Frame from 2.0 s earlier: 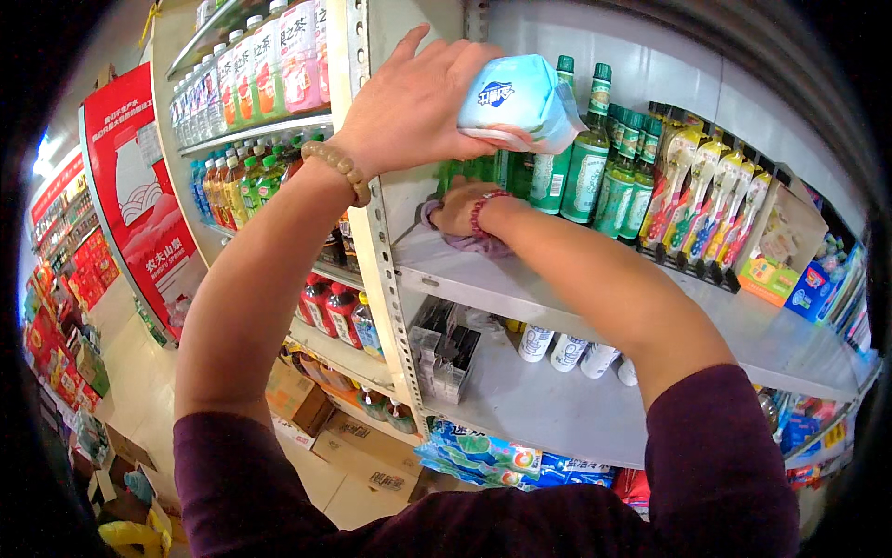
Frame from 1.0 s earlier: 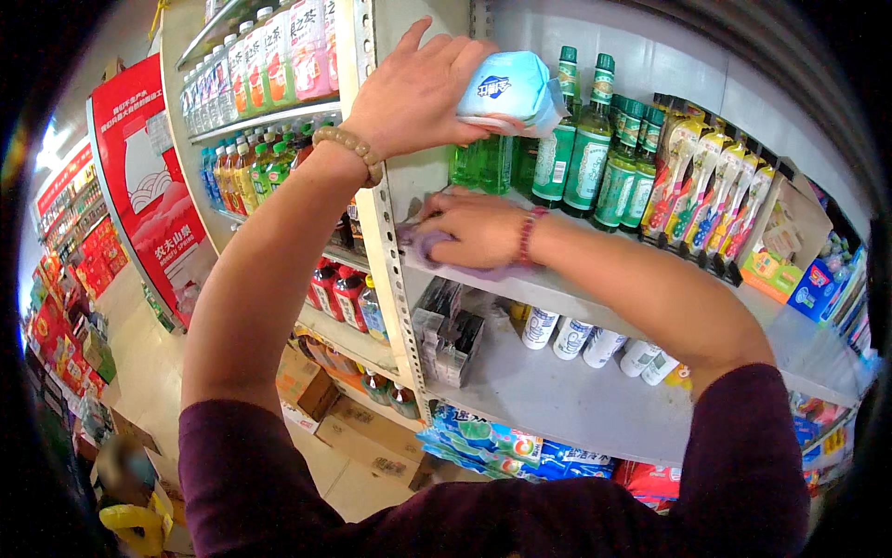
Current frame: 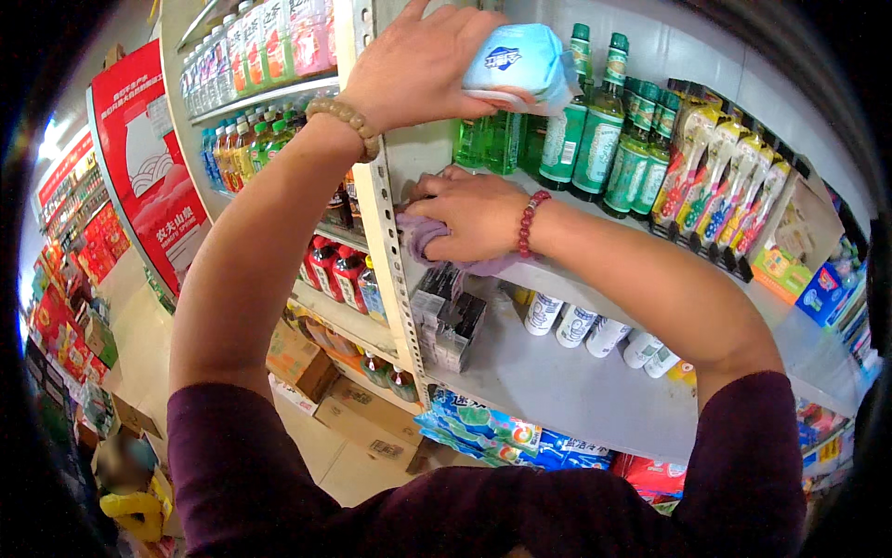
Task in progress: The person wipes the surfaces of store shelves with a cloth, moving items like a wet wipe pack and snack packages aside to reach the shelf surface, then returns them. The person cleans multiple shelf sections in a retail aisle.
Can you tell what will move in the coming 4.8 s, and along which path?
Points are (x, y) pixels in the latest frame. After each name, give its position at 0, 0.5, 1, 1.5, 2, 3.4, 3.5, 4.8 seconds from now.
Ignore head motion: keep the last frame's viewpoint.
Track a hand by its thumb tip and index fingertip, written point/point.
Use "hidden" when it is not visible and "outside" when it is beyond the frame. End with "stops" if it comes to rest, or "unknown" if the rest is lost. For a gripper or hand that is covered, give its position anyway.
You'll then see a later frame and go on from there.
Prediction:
blue and pink wet wipe pack: (519, 68) (527, 73) (513, 73) (515, 73) (514, 75) (492, 146) (495, 156) (495, 160)
purple cleaning cloth: (429, 240) (497, 215) (499, 210) (511, 211) (613, 255) (599, 289) (622, 298) (678, 319)
left hand: (539, 78)/outside (545, 73)/(548, 4) (497, 95)/(501, 25) (488, 102)/(494, 27) (489, 99)/(493, 28) (466, 171)/(486, 98) (470, 179)/(493, 109) (518, 140)/(501, 111)
right hand: (441, 246)/(415, 219) (486, 212)/(484, 194) (485, 200)/(516, 200) (493, 195)/(515, 203) (594, 240)/(605, 233) (609, 305)/(565, 263) (632, 314)/(590, 269) (682, 337)/(670, 293)

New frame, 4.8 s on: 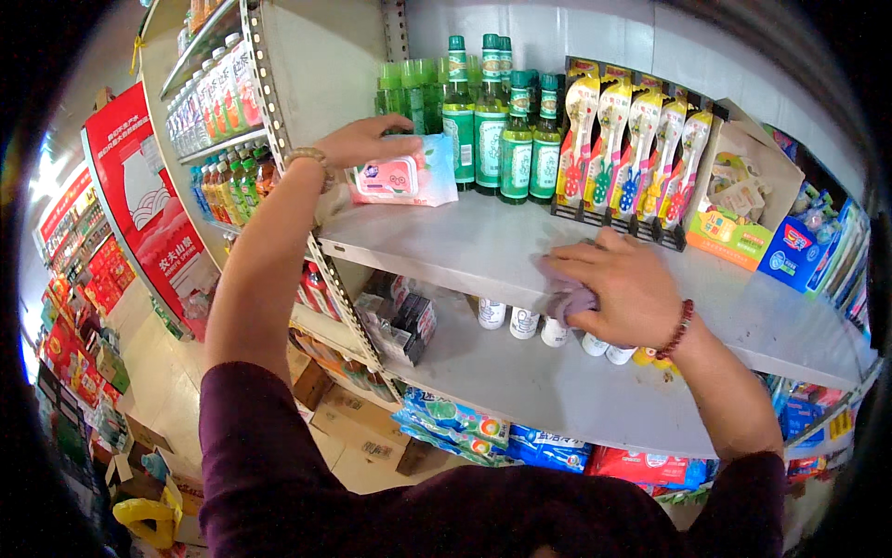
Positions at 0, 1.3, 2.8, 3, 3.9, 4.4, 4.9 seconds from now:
blue and pink wet wipe pack: (404, 173) (395, 183) (406, 181) (407, 181) (433, 180) stops
purple cleaning cloth: (571, 293) (553, 288) (401, 218) (394, 218) (814, 420) hidden hidden
left hand: (412, 153)/(408, 129) (401, 170)/(420, 153) (335, 162)/(354, 165) (323, 162)/(344, 159) (399, 196)/(409, 186) (411, 190)/(422, 180) (419, 197)/(430, 182)
right hand: (578, 312)/(559, 268) (556, 304)/(544, 267) (337, 240)/(341, 236) (331, 251)/(336, 247) (828, 395)/(835, 370) (702, 406)/(709, 398) (589, 396)/(592, 382)

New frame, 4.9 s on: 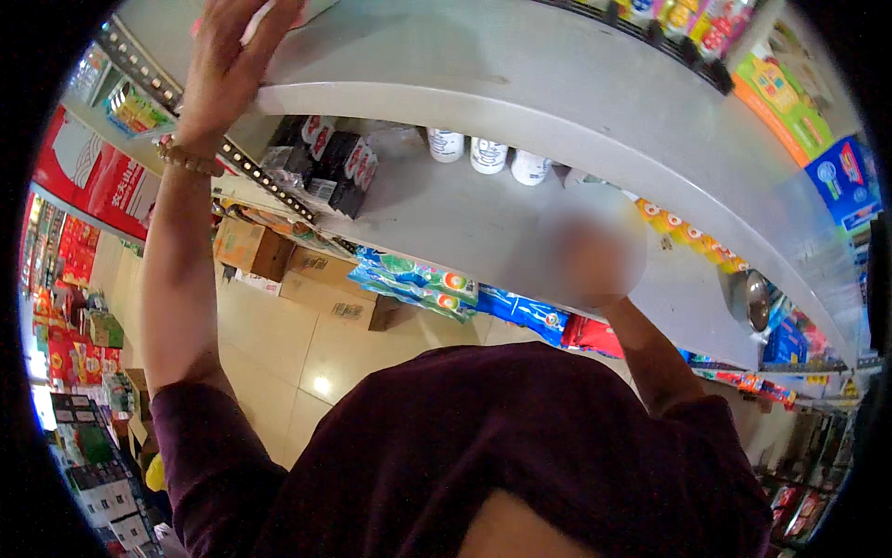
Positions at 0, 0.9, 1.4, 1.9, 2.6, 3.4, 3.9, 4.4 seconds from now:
purple cleaning cloth: hidden hidden (562, 257) hidden hidden (501, 219) hidden hidden
left hand: (285, 1)/outside outside (281, 7)/outside (269, 10)/outside outside (246, 3)/outside (688, 320)/(714, 318) (716, 294)/(708, 270)
right hand: (573, 249)/(577, 233) (383, 192)/(383, 179) (515, 273)/(519, 251) (700, 313)/(711, 302) (464, 202)/(469, 200) (472, 240)/(478, 224) (671, 309)/(678, 309) (732, 337)/(744, 337)

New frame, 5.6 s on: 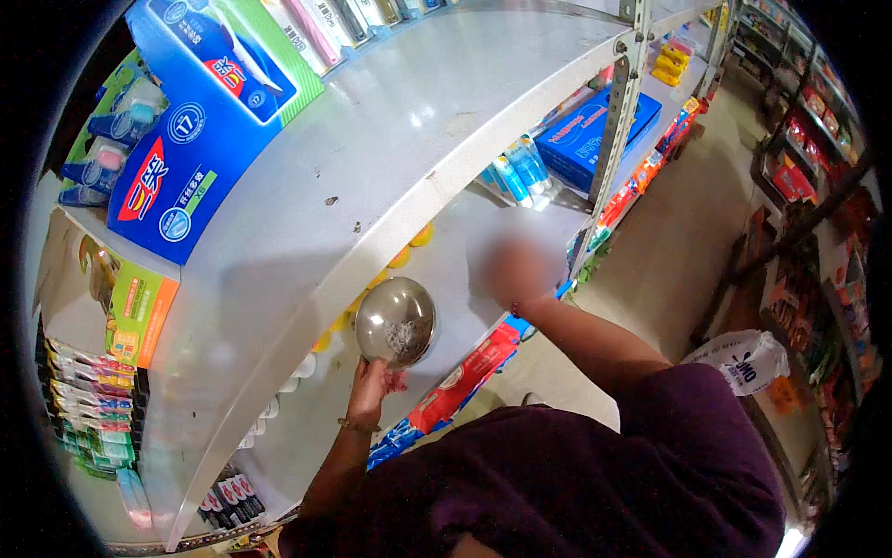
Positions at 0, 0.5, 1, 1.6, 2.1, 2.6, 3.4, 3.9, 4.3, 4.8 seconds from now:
steel bowl: (396, 321) (399, 329) (403, 328) (403, 330) (407, 328) (407, 334) (404, 324) (462, 235) (470, 217) (463, 223)
left hand: (383, 356)/(386, 350) (387, 364)/(388, 356) (362, 372)/(376, 364) (381, 382)/(389, 369) (381, 377)/(391, 366) (377, 383)/(388, 368) (372, 353)/(397, 363) (442, 265)/(447, 269) (456, 246)/(457, 253) (403, 450)/(408, 434)
right hand: (493, 266)/(503, 258) (451, 224)/(459, 222) (434, 216)/(445, 211) (452, 236)/(457, 228) (453, 225)/(458, 218) (449, 209)/(460, 199) (477, 315)/(480, 314) (520, 251)/(524, 246) (502, 298)/(504, 291) (415, 304)/(416, 296)

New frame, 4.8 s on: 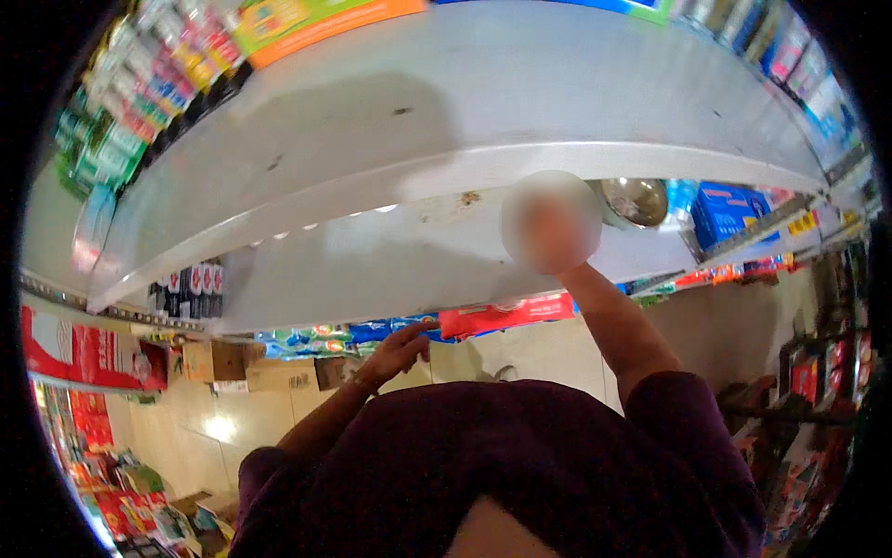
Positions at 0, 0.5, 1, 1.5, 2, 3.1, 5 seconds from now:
purple cleaning cloth: hidden hidden hidden hidden (472, 285) hidden (384, 501)
left hand: (426, 340)/(436, 328) (342, 415)/(348, 404) (332, 465)/(334, 458) (352, 458)/(352, 451) (371, 437)/(369, 429) (390, 446)/(385, 439) (388, 551)/(388, 543)
right hand: (528, 220)/(533, 215) (362, 255)/(365, 245) (253, 317)/(253, 309) (283, 319)/(278, 308) (478, 300)/(452, 279) (347, 311)/(347, 301) (343, 509)/(378, 527)

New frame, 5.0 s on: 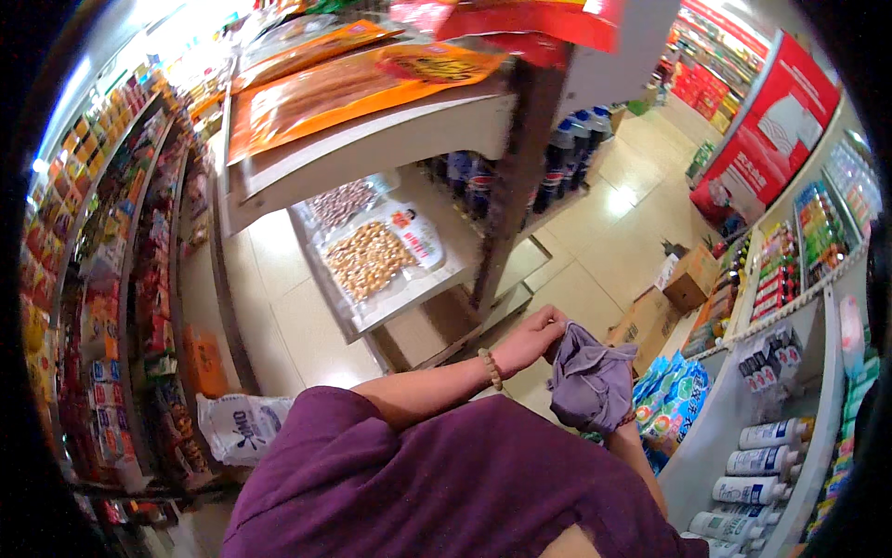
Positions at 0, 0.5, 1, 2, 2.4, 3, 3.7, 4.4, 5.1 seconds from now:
purple cleaning cloth: (592, 379) (480, 360) (475, 349) (341, 310) hidden hidden (198, 189) (236, 94) (241, 93)
clear plastic bag of snacks: hidden hidden hidden hidden (305, 30) (305, 30) (305, 30) (305, 30) (284, 38)
left hand: (561, 326)/(561, 330) (438, 329)/(442, 323) (394, 382)/(407, 376) (322, 380)/(333, 372) (264, 382)/(274, 376) (260, 366)/(270, 363) (219, 251)/(227, 247) (231, 65)/(229, 44) (232, 59)/(239, 50)
right hand: (616, 343)/(577, 341) (526, 310)/(468, 311) (492, 305)/(456, 307) (346, 313)/(338, 293) (338, 312)/(333, 296) (279, 284)/(277, 262) (201, 200)/(194, 188) (236, 111)/(224, 79) (241, 109)/(239, 78)

